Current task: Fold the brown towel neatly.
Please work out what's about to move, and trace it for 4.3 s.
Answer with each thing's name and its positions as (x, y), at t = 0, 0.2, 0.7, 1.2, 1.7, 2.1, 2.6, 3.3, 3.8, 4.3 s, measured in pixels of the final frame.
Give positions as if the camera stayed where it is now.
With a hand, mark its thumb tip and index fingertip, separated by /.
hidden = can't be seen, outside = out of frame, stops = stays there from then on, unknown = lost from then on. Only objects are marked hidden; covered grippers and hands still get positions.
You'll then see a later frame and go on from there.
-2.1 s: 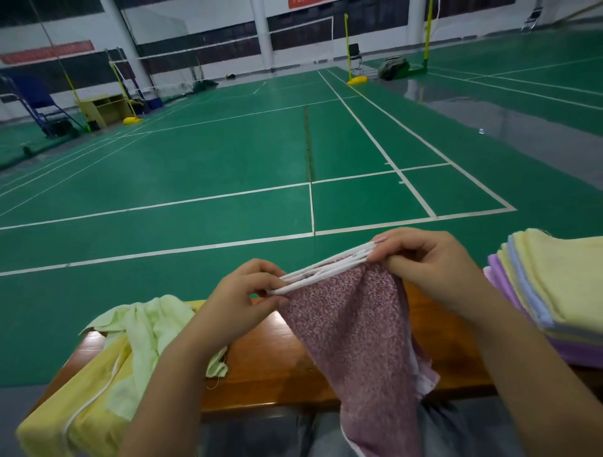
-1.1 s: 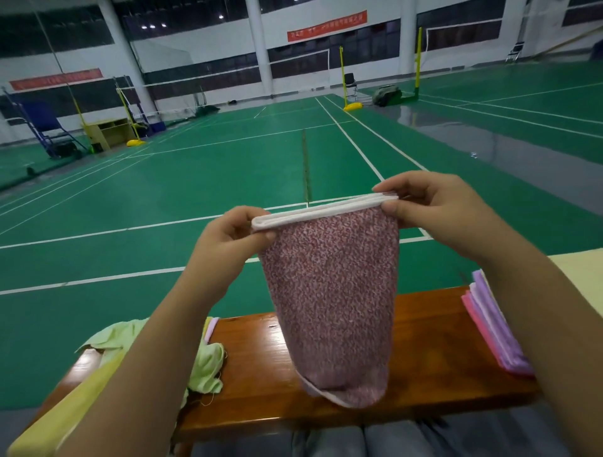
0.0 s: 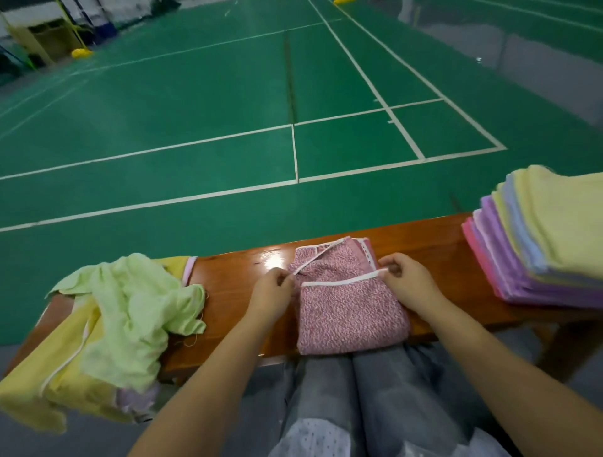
pinkish-brown speckled towel with white trim: (347, 300) (345, 300) (340, 290) (335, 288) (346, 297) (347, 297) (346, 294) (346, 294) (349, 288) (352, 229)
left hand: (292, 275)/(293, 276) (295, 271)/(287, 269) (290, 260)/(294, 259) (302, 237)/(305, 237) (309, 264)/(313, 258) (316, 267)/(319, 264) (309, 258)/(308, 246) (321, 295)/(308, 290) (313, 283)/(313, 262) (263, 121)/(260, 100)
right hand: (380, 271)/(377, 262) (378, 279)/(376, 267) (323, 302)/(313, 281) (329, 316)/(310, 290) (345, 243)/(353, 235) (338, 247)/(344, 243) (358, 227)/(365, 228) (374, 296)/(387, 284) (391, 272)/(388, 255) (419, 85)/(420, 68)

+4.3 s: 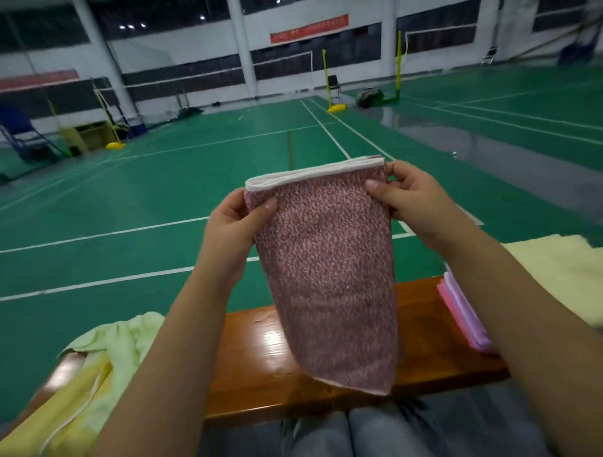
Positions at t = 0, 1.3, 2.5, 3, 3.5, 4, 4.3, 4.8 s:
pinkish-brown speckled towel with white trim: (332, 273) (339, 339) (340, 347) (341, 349) (341, 350) (348, 346) (354, 334) (394, 288)
left hand: (275, 205)/(273, 194) (305, 305)/(308, 305) (310, 364)/(312, 359) (312, 364)/(308, 371) (312, 352)/(302, 366) (323, 342)/(321, 347) (324, 330)/(322, 327) (369, 263)/(362, 261)
right hand: (367, 185)/(366, 177) (365, 307)/(366, 307) (377, 368)/(391, 362) (388, 362)/(394, 370) (376, 367)/(390, 362) (372, 343)/(377, 354) (378, 336)/(382, 327) (406, 289)/(399, 302)

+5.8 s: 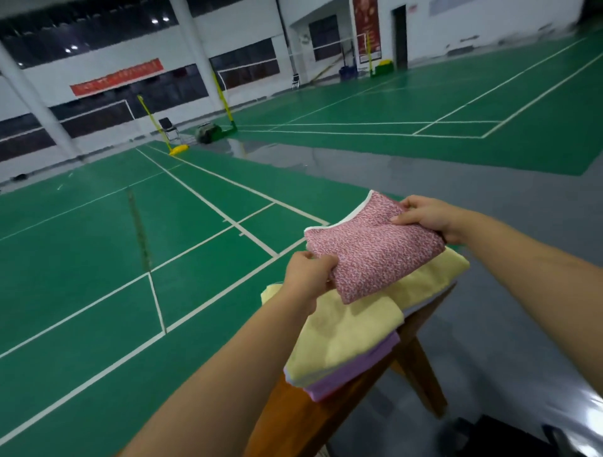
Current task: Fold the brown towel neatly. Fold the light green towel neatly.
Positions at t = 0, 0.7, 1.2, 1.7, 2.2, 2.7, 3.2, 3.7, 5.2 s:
pinkish-brown speckled towel with white trim: (375, 247) (402, 248) (382, 266) hidden hidden hidden hidden hidden hidden
left hand: (336, 259)/(325, 256) (357, 254)/(365, 250) (240, 349)/(237, 333) outside outside outside outside outside outside
right hand: (390, 222)/(392, 215) (409, 228)/(417, 219) (256, 312)/(253, 287) outside outside outside outside (215, 388)/(222, 372) outside

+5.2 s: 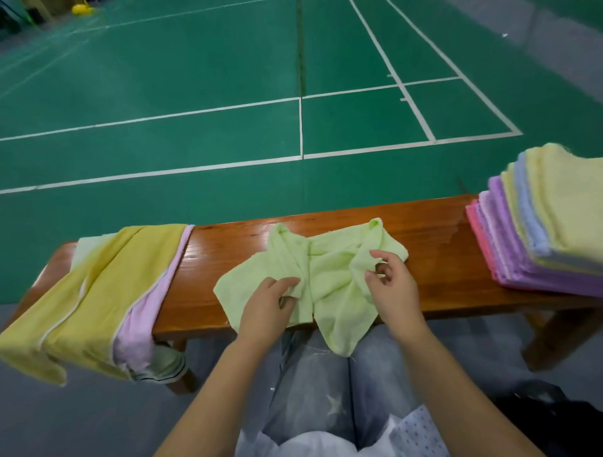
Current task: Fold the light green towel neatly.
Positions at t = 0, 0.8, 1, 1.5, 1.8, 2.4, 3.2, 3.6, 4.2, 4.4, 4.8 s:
light green towel: (316, 278) (318, 286) (321, 287) (320, 288) (312, 288) (306, 283) (314, 292) (305, 275) (326, 153) (327, 147) (341, 171)
left hand: (292, 294)/(298, 277) (355, 267)/(351, 266) (350, 264)/(350, 264) (352, 264)/(344, 260) (314, 245)/(317, 237) (281, 207)/(280, 206) (314, 247)/(310, 238) (271, 201)/(271, 208) (138, 63)/(160, 55) (161, 84)/(151, 83) (163, 96)/(149, 95)
right hand: (367, 269)/(369, 250) (361, 263)/(359, 256) (363, 263)/(361, 259) (351, 274)/(358, 267) (363, 279)/(369, 265) (389, 263)/(391, 252) (374, 275)/(375, 265) (394, 246)/(395, 240) outside outside (485, 12)/outside

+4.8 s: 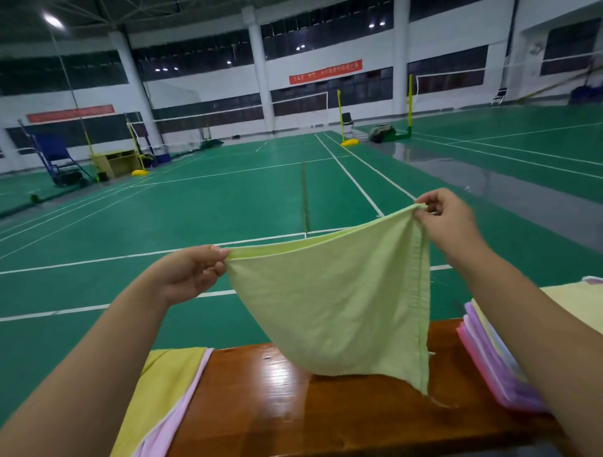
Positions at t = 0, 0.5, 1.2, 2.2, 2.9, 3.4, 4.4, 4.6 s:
light green towel: (344, 297) (344, 282) (344, 287) (337, 272) (346, 384) (337, 379) (331, 370) (325, 361)
left hand: (230, 255)/(222, 254) (242, 263)/(245, 255) (249, 245)/(244, 258) (219, 208)/(225, 205) (325, 338)/(332, 331) (324, 353)/(319, 326) (319, 373)/(303, 333) (312, 361)/(297, 318)
right hand: (415, 210)/(414, 203) (409, 195)/(407, 188) (421, 170)/(415, 164) (441, 180)/(441, 177) (338, 340)/(339, 337) (331, 357)/(326, 343) (326, 330)/(316, 322) (335, 317)/(324, 308)

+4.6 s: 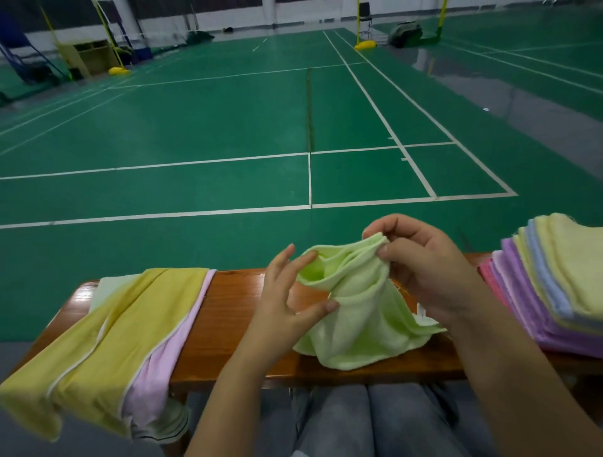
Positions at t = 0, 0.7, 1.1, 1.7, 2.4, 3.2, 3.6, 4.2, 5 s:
light green towel: (360, 306) (372, 296) (378, 274) (371, 285) (371, 278) (390, 235) (381, 221) (373, 364) (353, 330)
left hand: (339, 301)/(321, 250) (302, 261)/(306, 241) (301, 226)/(314, 207) (302, 247)/(312, 240) (294, 212)/(296, 207) (285, 128)/(336, 109) (321, 141)/(335, 111) (324, 385)/(334, 377) (315, 286)/(311, 290)
right hand: (373, 254)/(365, 243) (423, 206)/(418, 191) (434, 191)/(430, 170) (411, 218)/(405, 200) (425, 193)/(422, 175) (482, 98)/(476, 58) (455, 108)/(450, 94) (429, 359)/(417, 350) (376, 277)/(372, 272)

